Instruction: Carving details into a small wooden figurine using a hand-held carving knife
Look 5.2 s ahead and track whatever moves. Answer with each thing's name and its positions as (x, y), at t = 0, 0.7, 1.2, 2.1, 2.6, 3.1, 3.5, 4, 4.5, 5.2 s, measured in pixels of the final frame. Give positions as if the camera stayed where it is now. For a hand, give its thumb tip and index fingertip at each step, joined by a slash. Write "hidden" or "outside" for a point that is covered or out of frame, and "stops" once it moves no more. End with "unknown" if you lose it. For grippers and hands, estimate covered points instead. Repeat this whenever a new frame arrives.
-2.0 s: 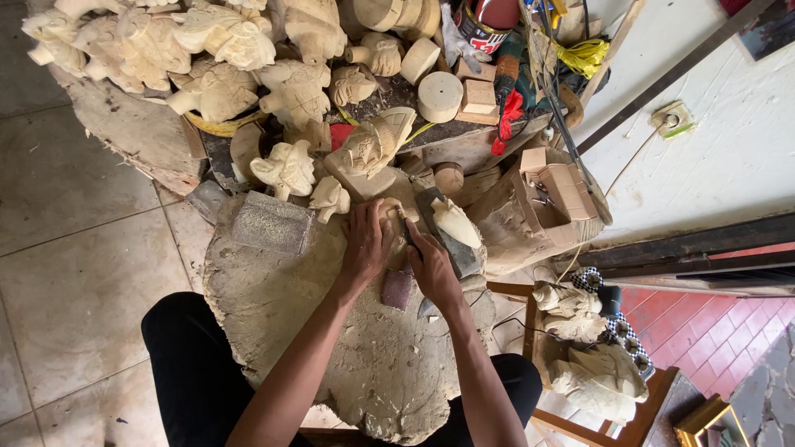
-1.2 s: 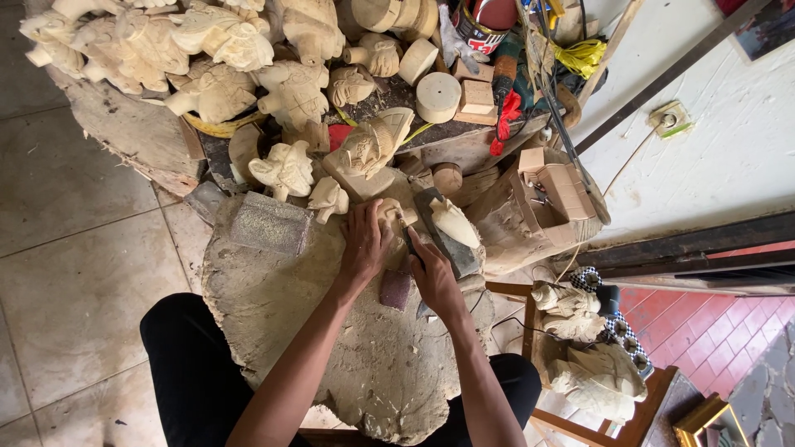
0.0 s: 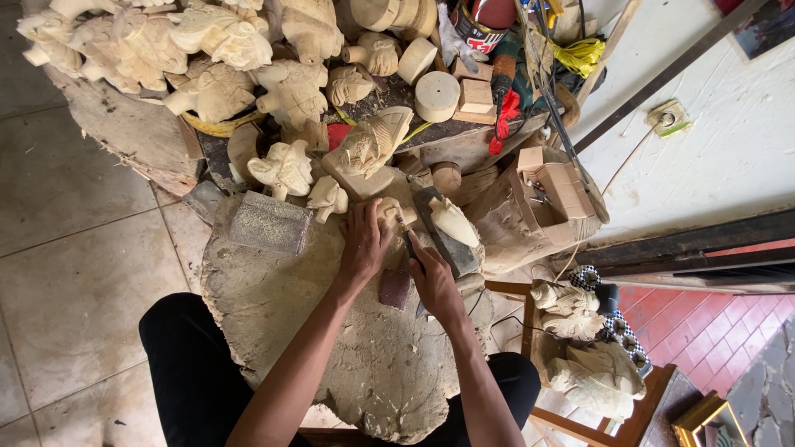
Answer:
left hand: (386, 228)/(380, 201) (383, 226)/(381, 202) (381, 225)/(381, 202) (387, 259)/(379, 201) (391, 253)/(379, 200) stops

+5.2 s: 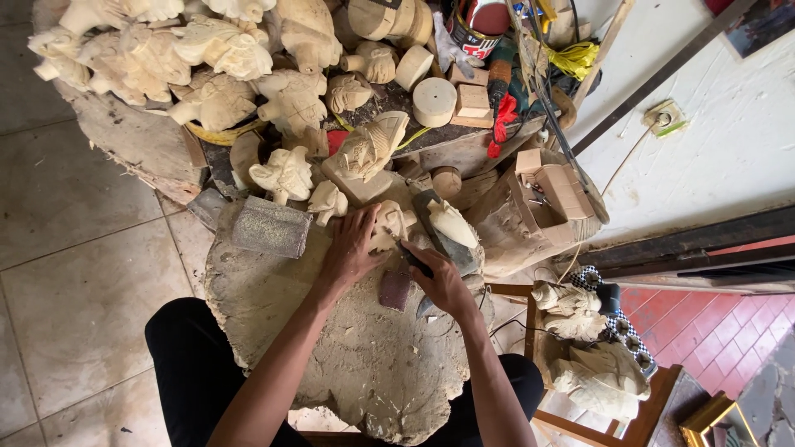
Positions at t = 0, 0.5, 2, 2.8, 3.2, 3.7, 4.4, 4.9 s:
black-handled carving knife: (410, 257) (411, 246) (412, 245) (409, 251) (413, 247) (413, 246) (410, 249) (426, 242)
left hand: (390, 255)/(379, 205) (385, 255)/(380, 205) (383, 255)/(379, 205) (385, 256)/(380, 205) (384, 255)/(381, 205) (378, 249)/(381, 205) (385, 247)/(376, 202) (383, 240)/(385, 202)
right hand: (413, 271)/(404, 247) (414, 257)/(405, 229) (414, 259)/(407, 228) (412, 261)/(406, 233) (412, 259)/(409, 228) (410, 260)/(404, 229) (408, 263)/(403, 234) (425, 251)/(424, 224)

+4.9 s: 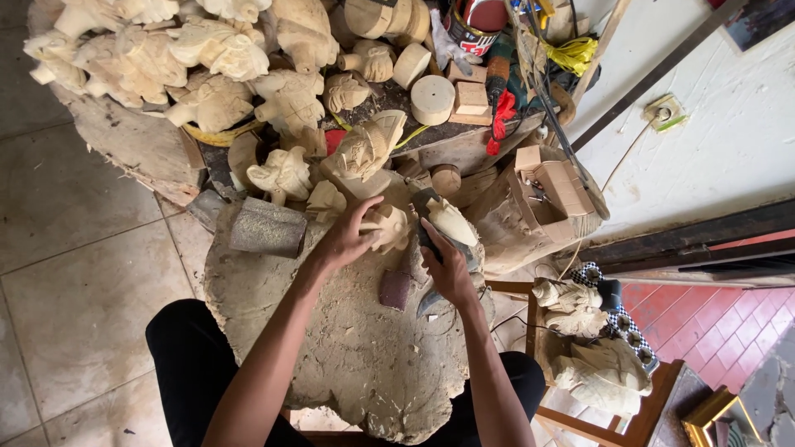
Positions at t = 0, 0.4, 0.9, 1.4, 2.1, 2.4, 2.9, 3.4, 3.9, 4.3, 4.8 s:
black-handled carving knife: (426, 241) (421, 247) (416, 251) (415, 252) (412, 251) (409, 248) (407, 249) (409, 251) stops
left hand: (382, 239)/(384, 201) (381, 229)/(385, 213) (387, 243)/(385, 211) (395, 246)/(383, 209) (392, 249)/(377, 209) stops
right hand: (425, 250)/(423, 222) (420, 258)/(417, 231) (418, 265)/(412, 239) (419, 265)/(412, 241) (418, 266)/(410, 241) (415, 263)/(406, 238) (409, 260)/(399, 235) (412, 266)/(403, 242) (409, 272)/(403, 247) (409, 272)/(402, 249) (411, 271)/(405, 243)

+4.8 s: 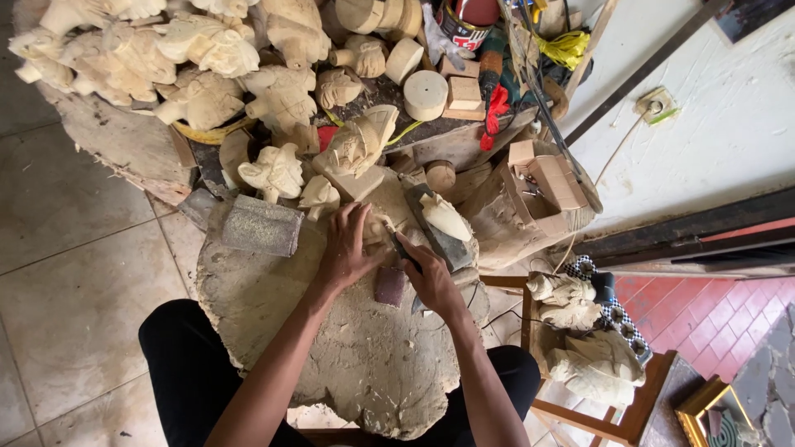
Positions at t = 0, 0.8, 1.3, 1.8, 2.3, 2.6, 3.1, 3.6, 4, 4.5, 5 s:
black-handled carving knife: (402, 251) (399, 254) (412, 261) (414, 263) (412, 265) (412, 266) (407, 256) (410, 249) stops
left hand: (386, 250)/(370, 205) (384, 254)/(369, 206) (383, 254)/(370, 205) (378, 256)/(370, 206) (377, 260)/(373, 210) (373, 262)/(376, 211) (390, 262)/(377, 210) stops
right hand: (406, 266)/(399, 238) (405, 268)/(398, 241) (415, 273)/(411, 244) (410, 277)/(406, 243) (411, 276)/(407, 247) (411, 281)/(408, 246) (402, 269)/(403, 245) (406, 263)/(401, 238) stops

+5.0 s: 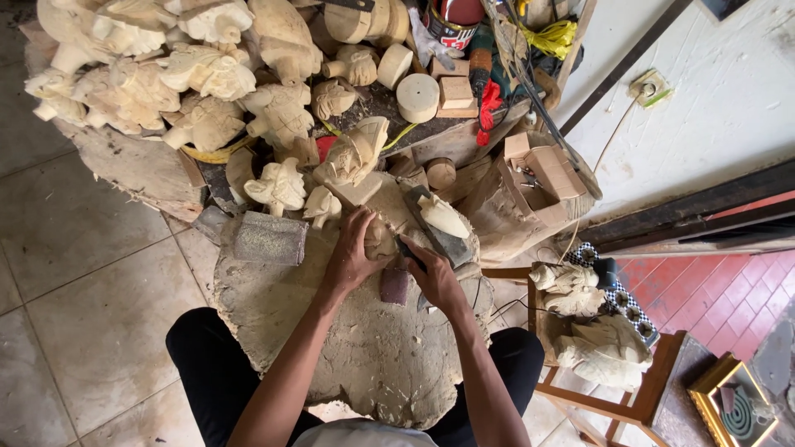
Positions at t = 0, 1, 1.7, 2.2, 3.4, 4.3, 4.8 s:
black-handled carving knife: (407, 252) (407, 240) (409, 229) (410, 228) (415, 248) (417, 241) (418, 242)
right hand: (407, 261)/(400, 237) (408, 247)/(396, 228) (410, 236)/(397, 219) (411, 233)/(398, 217) (418, 259)/(405, 241) (420, 253)/(409, 232) (421, 253)/(411, 232)

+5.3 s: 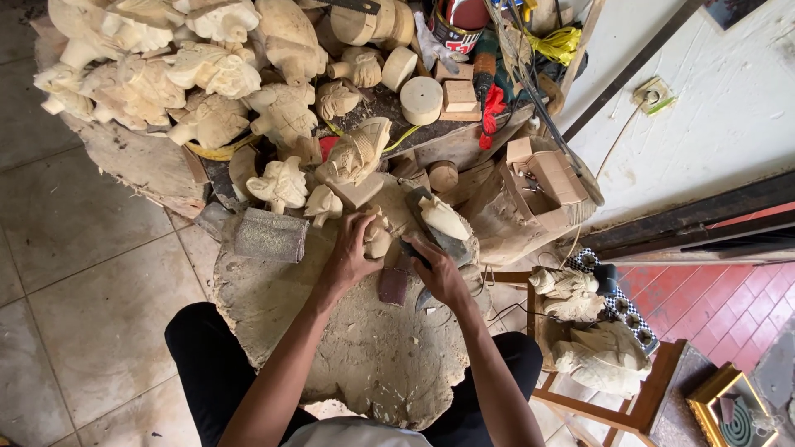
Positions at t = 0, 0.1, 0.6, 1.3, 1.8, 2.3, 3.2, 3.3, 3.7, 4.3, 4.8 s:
left hand: (382, 260)/(374, 216) (381, 260)/(374, 216) (378, 255)/(370, 219) (378, 253)/(370, 218) (379, 254)/(370, 218) (380, 252)/(369, 216) (384, 245)/(372, 218) stops

